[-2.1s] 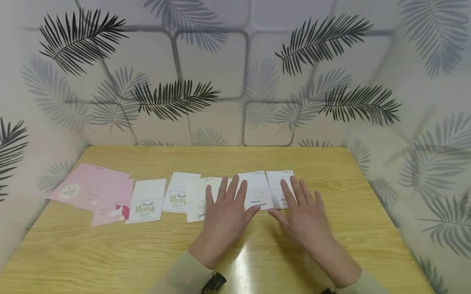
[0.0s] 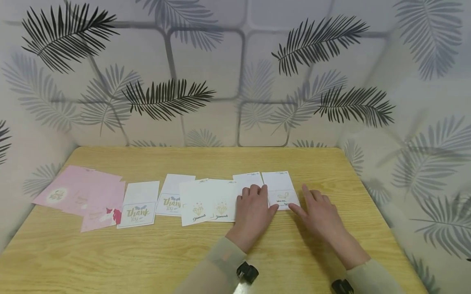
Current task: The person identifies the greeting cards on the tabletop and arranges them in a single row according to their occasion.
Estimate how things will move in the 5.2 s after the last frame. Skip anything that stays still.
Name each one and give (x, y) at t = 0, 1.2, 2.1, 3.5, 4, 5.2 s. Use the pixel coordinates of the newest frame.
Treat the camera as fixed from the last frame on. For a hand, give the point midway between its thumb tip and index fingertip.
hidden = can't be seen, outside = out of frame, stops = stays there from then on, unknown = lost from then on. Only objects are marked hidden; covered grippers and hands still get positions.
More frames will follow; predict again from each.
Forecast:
white greeting card with gold heart design: (280, 190) (280, 190) (280, 190) (285, 184) (296, 181) (320, 177)
left hand: (269, 192) (269, 196) (269, 196) (270, 189) (280, 193) (305, 186)
right hand: (293, 191) (293, 195) (292, 194) (298, 190) (305, 189) (327, 185)

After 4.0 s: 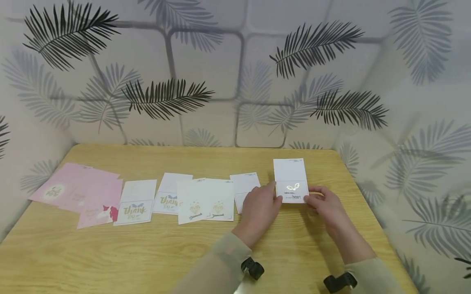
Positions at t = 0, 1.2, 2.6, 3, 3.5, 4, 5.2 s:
white greeting card with gold heart design: (291, 180) (314, 178) (318, 177) stops
left hand: (276, 193) (301, 186) (307, 186) (307, 187) (306, 187) (308, 189) (298, 182)
right hand: (301, 190) (323, 186) (329, 184) (329, 184) (329, 184) (331, 184) (318, 179)

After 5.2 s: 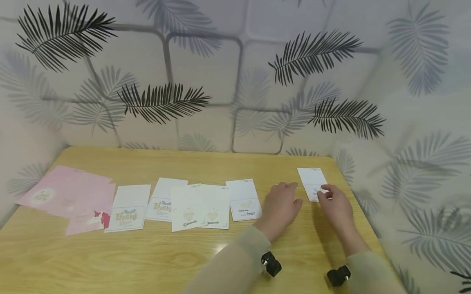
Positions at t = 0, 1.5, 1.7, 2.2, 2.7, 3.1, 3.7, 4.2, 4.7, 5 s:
white greeting card with gold heart design: (244, 199) (244, 199) (244, 199) (243, 199) (243, 199) (243, 198) (244, 198) (246, 195) (255, 190) (258, 188)
left hand: (295, 189) (232, 201) (234, 203) (235, 204) (236, 204) (236, 204) (236, 204) (235, 203) (241, 199) (248, 199)
right hand: (314, 186) (261, 198) (260, 200) (259, 201) (259, 201) (258, 202) (260, 201) (262, 199) (269, 196) (273, 196)

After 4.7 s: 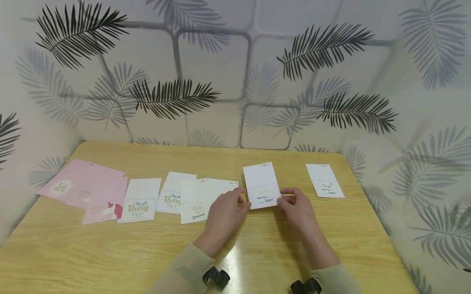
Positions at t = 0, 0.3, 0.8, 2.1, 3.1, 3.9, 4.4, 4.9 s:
white greeting card with gold heart design: (262, 185) (265, 184) (277, 184) (299, 178) stops
left hand: (248, 194) (255, 194) (266, 193) (289, 185) (289, 186) stops
right hand: (276, 192) (280, 191) (291, 192) (312, 186) stops

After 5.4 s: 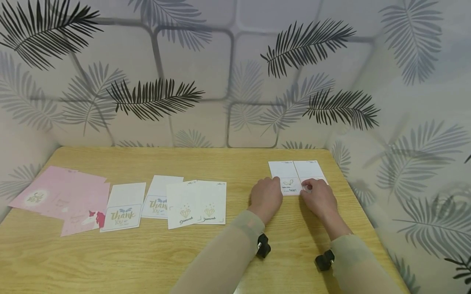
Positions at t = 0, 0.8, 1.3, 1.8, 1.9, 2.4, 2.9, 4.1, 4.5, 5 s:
left hand: (275, 185) (275, 186) (275, 186) (273, 183) (271, 182) (252, 180) (225, 186) (175, 204) (176, 206) (176, 208)
right hand: (300, 186) (300, 186) (301, 185) (300, 185) (297, 185) (276, 185) (255, 189) (209, 200) (206, 202) (204, 203)

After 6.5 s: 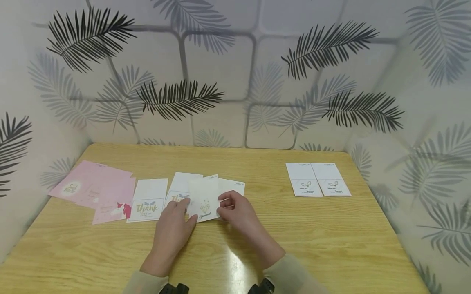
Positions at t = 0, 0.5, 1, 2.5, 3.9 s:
cream greeting card with gold diamond design: (205, 198) (207, 194) (215, 192) (263, 179) (275, 176)
left hand: (196, 203) (197, 200) (204, 198) (250, 183) (263, 181)
right hand: (221, 201) (227, 198) (234, 196) (278, 185) (288, 184)

